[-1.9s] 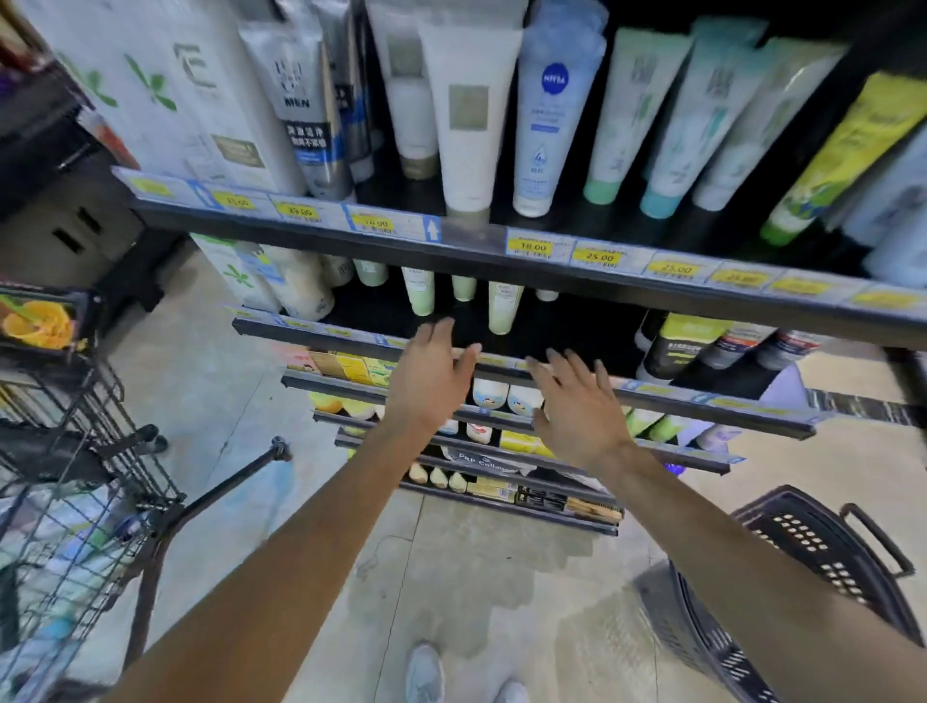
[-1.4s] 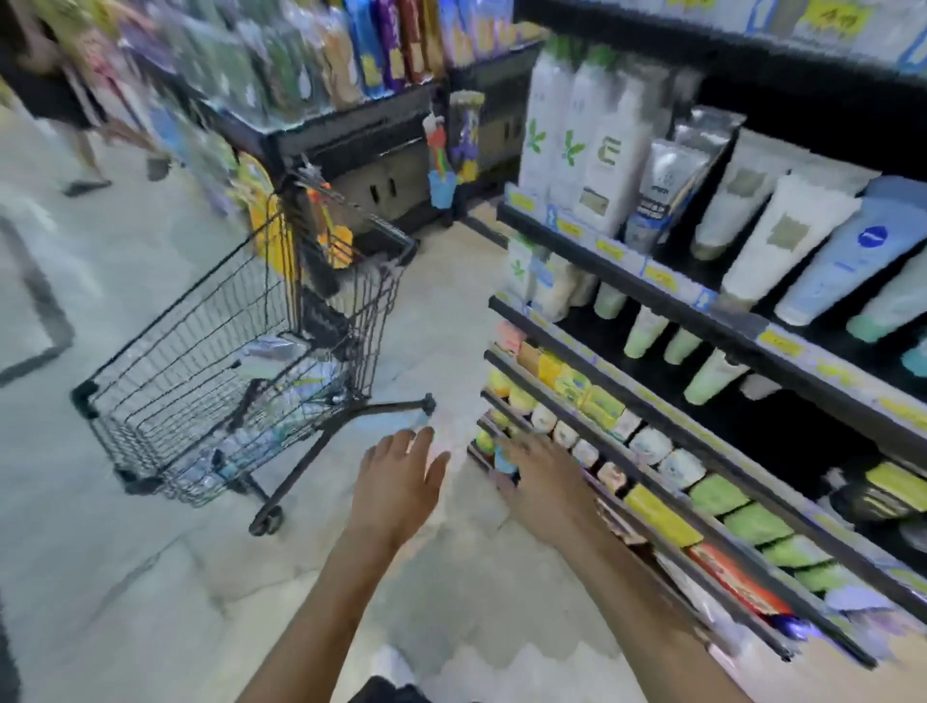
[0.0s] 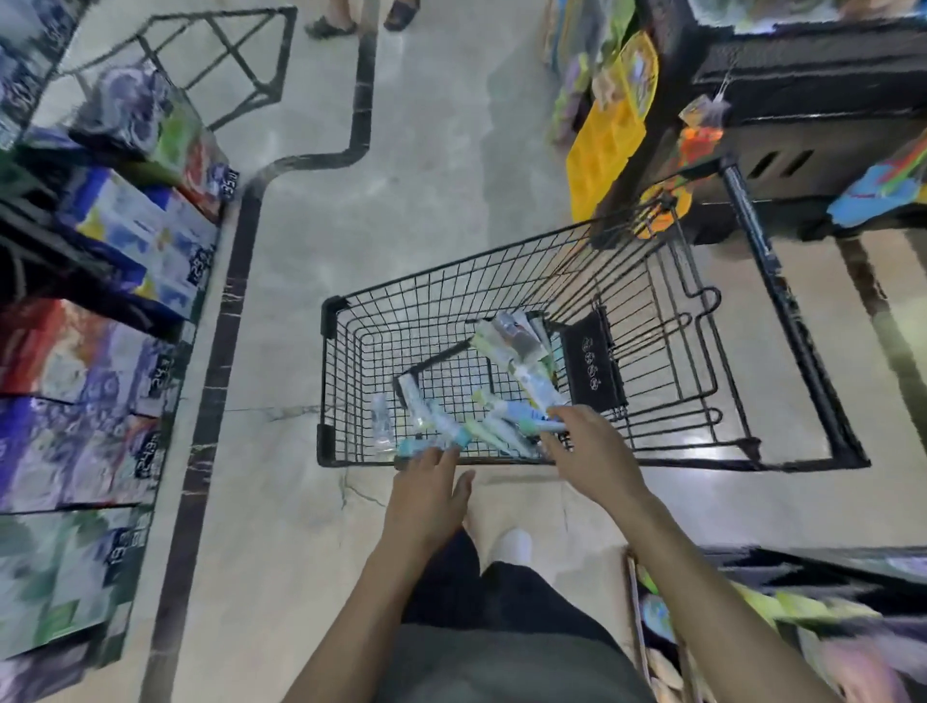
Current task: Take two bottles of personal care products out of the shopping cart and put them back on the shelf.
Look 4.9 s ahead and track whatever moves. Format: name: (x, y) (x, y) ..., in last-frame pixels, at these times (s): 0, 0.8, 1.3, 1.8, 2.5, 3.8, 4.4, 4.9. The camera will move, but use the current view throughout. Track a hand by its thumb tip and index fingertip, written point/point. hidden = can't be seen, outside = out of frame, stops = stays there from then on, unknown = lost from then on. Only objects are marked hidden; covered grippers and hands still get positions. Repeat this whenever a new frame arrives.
white tube with gold cap: (537, 386) (537, 386) (531, 376) (545, 357) (632, 340) outside outside hidden
light green tube with round dark logo: hidden hidden (501, 399) (472, 354) (511, 287) outside outside outside
left hand: (469, 470)/(457, 447) (473, 402)/(484, 385) (470, 401)/(486, 392) (463, 367)/(459, 364) (511, 315)/(523, 310) outside outside outside
right hand: (548, 439)/(553, 415) (527, 386)/(529, 365) (541, 388)/(536, 361) (542, 356)/(556, 344) (638, 331)/(655, 336) outside outside unknown

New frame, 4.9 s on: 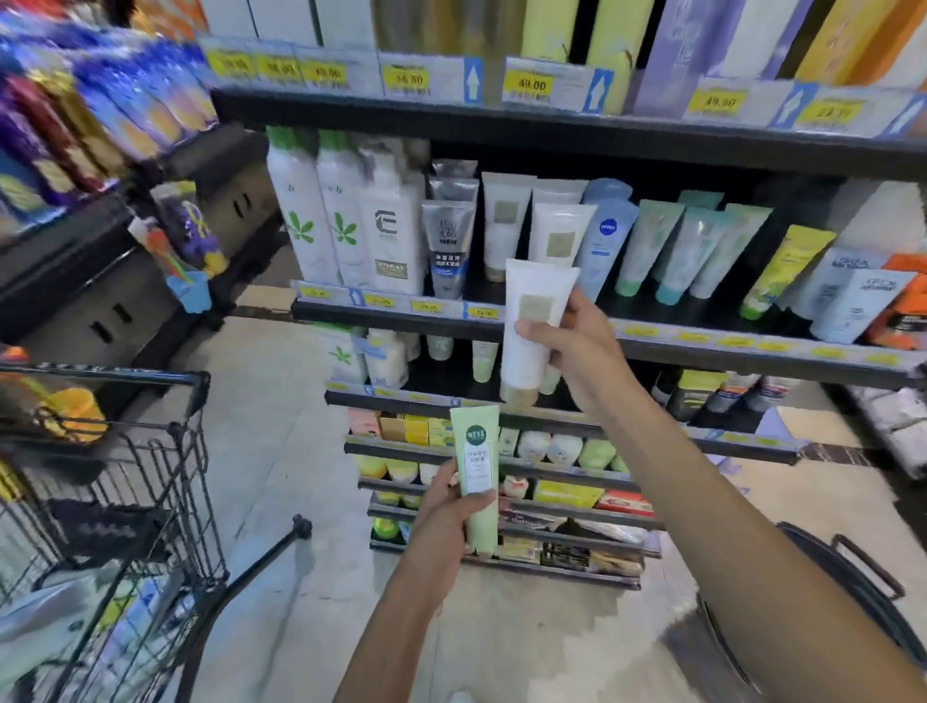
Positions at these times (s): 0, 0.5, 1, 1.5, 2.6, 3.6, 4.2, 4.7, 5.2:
white tube with gold cap: (532, 330) (513, 240) (508, 237) (506, 255) (504, 252) (476, 252) stops
light green tube with round dark logo: (478, 475) (466, 438) (468, 443) (467, 455) (470, 466) (489, 447) (508, 374) (517, 360) (520, 356)
left hand: (493, 501)/(479, 459) (484, 460)/(468, 423) (485, 467)/(472, 431) (484, 480)/(466, 441) (484, 492)/(472, 454) (513, 471)/(488, 448) (520, 392)/(505, 378) (527, 378)/(513, 369) (526, 374)/(510, 368)
right hand: (513, 331)/(532, 294) (496, 250)/(517, 215) (488, 240)/(509, 207) (489, 261)/(506, 231) (483, 279)/(509, 267) (550, 408)/(554, 400) (556, 413)/(566, 416) stops

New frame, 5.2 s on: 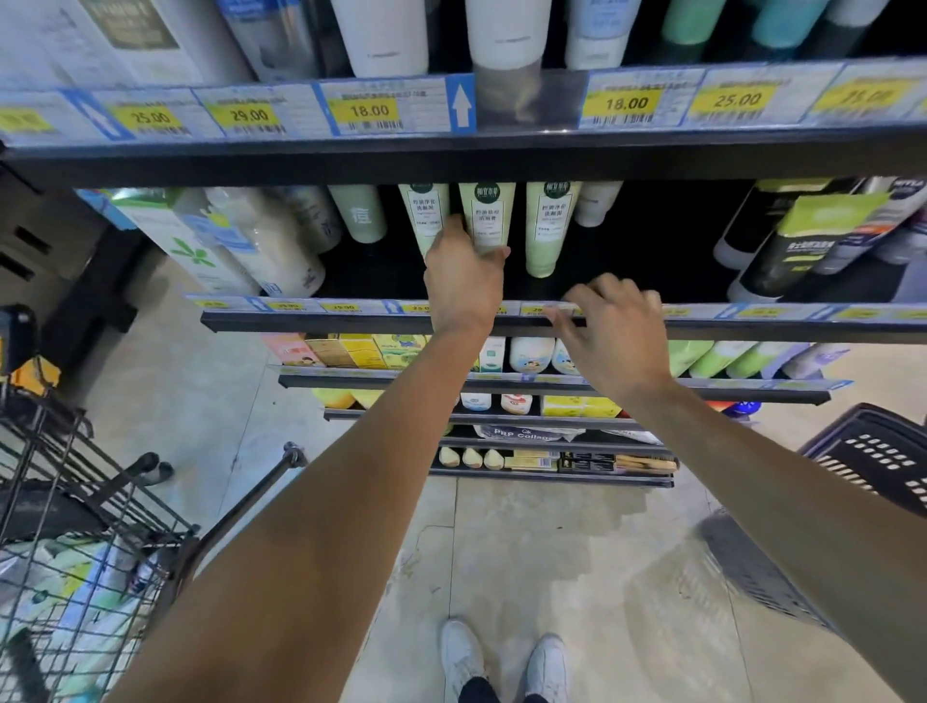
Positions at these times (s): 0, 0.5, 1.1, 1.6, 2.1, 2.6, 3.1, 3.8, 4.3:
blue Nivea tube: (82, 601) (82, 601) (82, 601) (82, 601) (82, 601) (82, 601) (79, 606) outside outside
left hand: (504, 249)/(477, 242) (348, 408)/(325, 384) outside outside outside outside outside outside outside
right hand: (556, 307)/(575, 305) (429, 441)/(428, 402) outside outside outside (44, 613)/(48, 603) (85, 593)/(88, 581) outside outside

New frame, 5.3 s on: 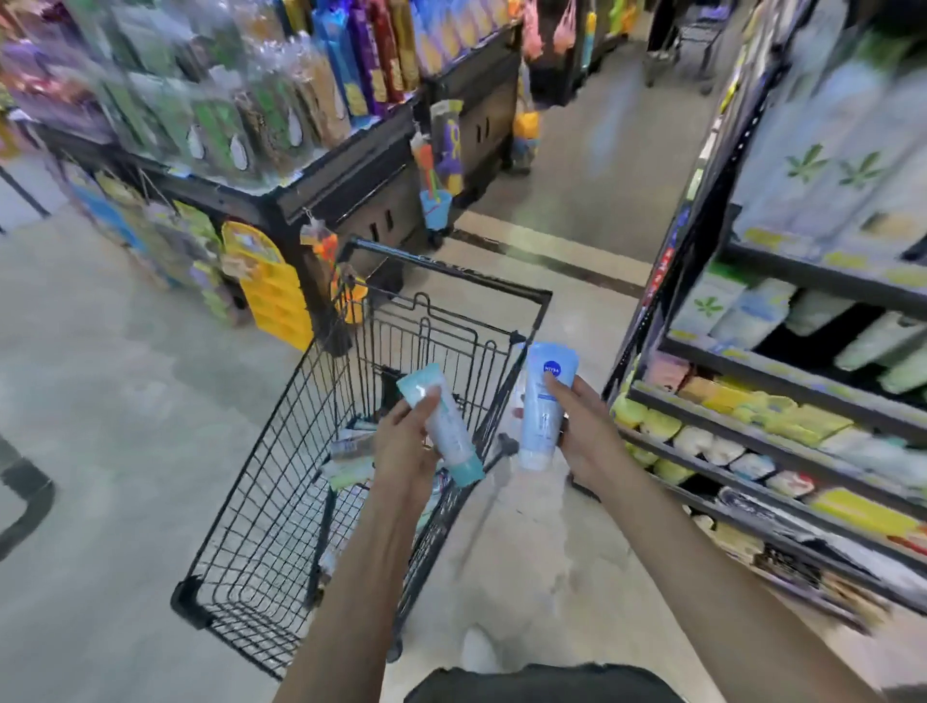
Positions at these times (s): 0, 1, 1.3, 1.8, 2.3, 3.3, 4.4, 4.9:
blue Nivea tube: (545, 404) outside outside outside outside outside stops
pale teal tube with teal cap: (442, 423) outside outside outside outside outside outside outside
left hand: (441, 398)/(439, 398) outside outside outside outside outside outside outside
right hand: (544, 377)/(536, 375) outside outside outside outside outside outside outside

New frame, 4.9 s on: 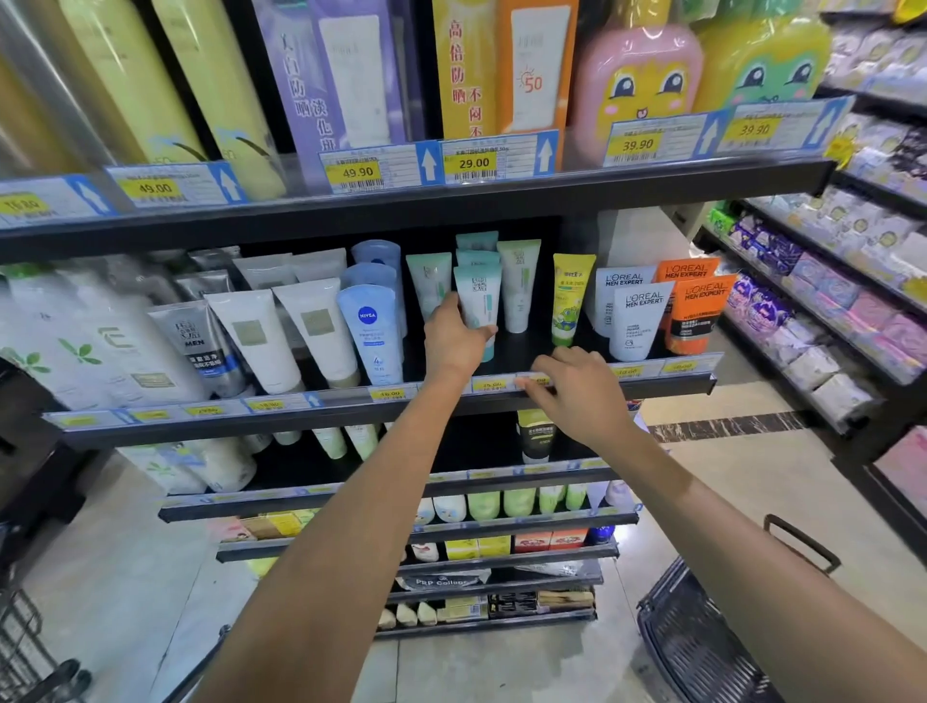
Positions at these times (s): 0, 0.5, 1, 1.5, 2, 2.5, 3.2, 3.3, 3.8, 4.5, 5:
left hand: (494, 328)/(471, 306) (494, 325)/(473, 308) (495, 326)/(475, 315) (455, 369)/(435, 347) outside outside outside outside outside outside outside
right hand: (526, 379)/(542, 377) (526, 379)/(543, 377) (526, 379)/(543, 377) (500, 393)/(504, 371) outside/(34, 678) outside outside outside outside outside outside

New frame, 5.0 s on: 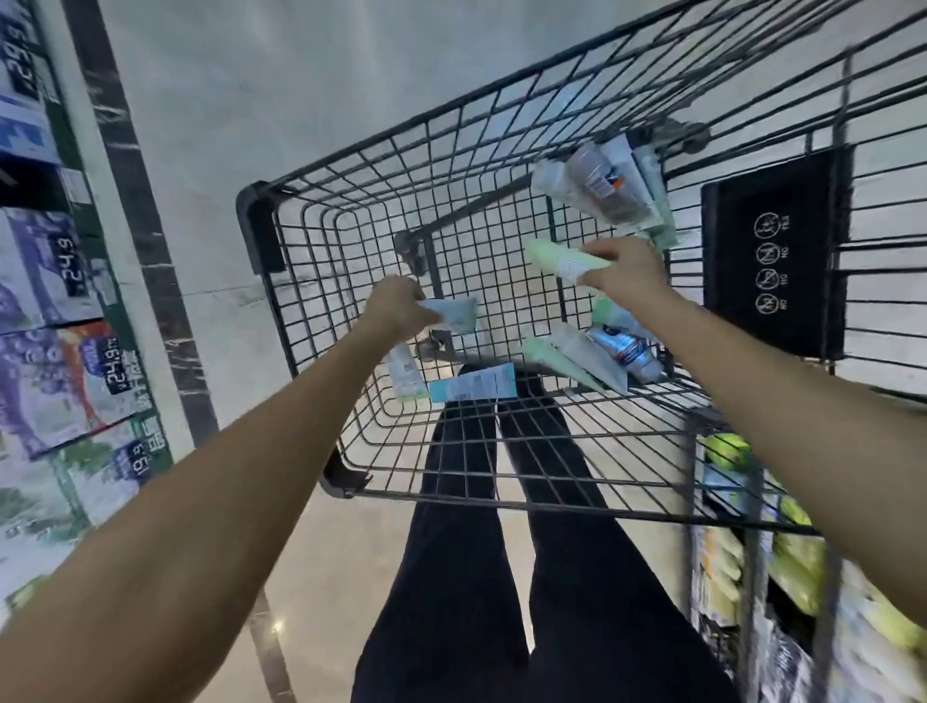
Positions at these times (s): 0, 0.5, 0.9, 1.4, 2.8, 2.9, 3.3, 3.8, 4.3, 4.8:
white tube with pale green top: (446, 315) (554, 340) outside outside outside outside outside outside outside outside
light green tube with round dark logo: (568, 262) (812, 374) outside outside outside outside outside outside outside outside
left hand: (437, 317)/(420, 311) (552, 462)/(539, 381) outside outside outside outside unknown
right hand: (577, 284)/(581, 252) (825, 407)/(872, 383) outside outside outside outside outside outside outside outside

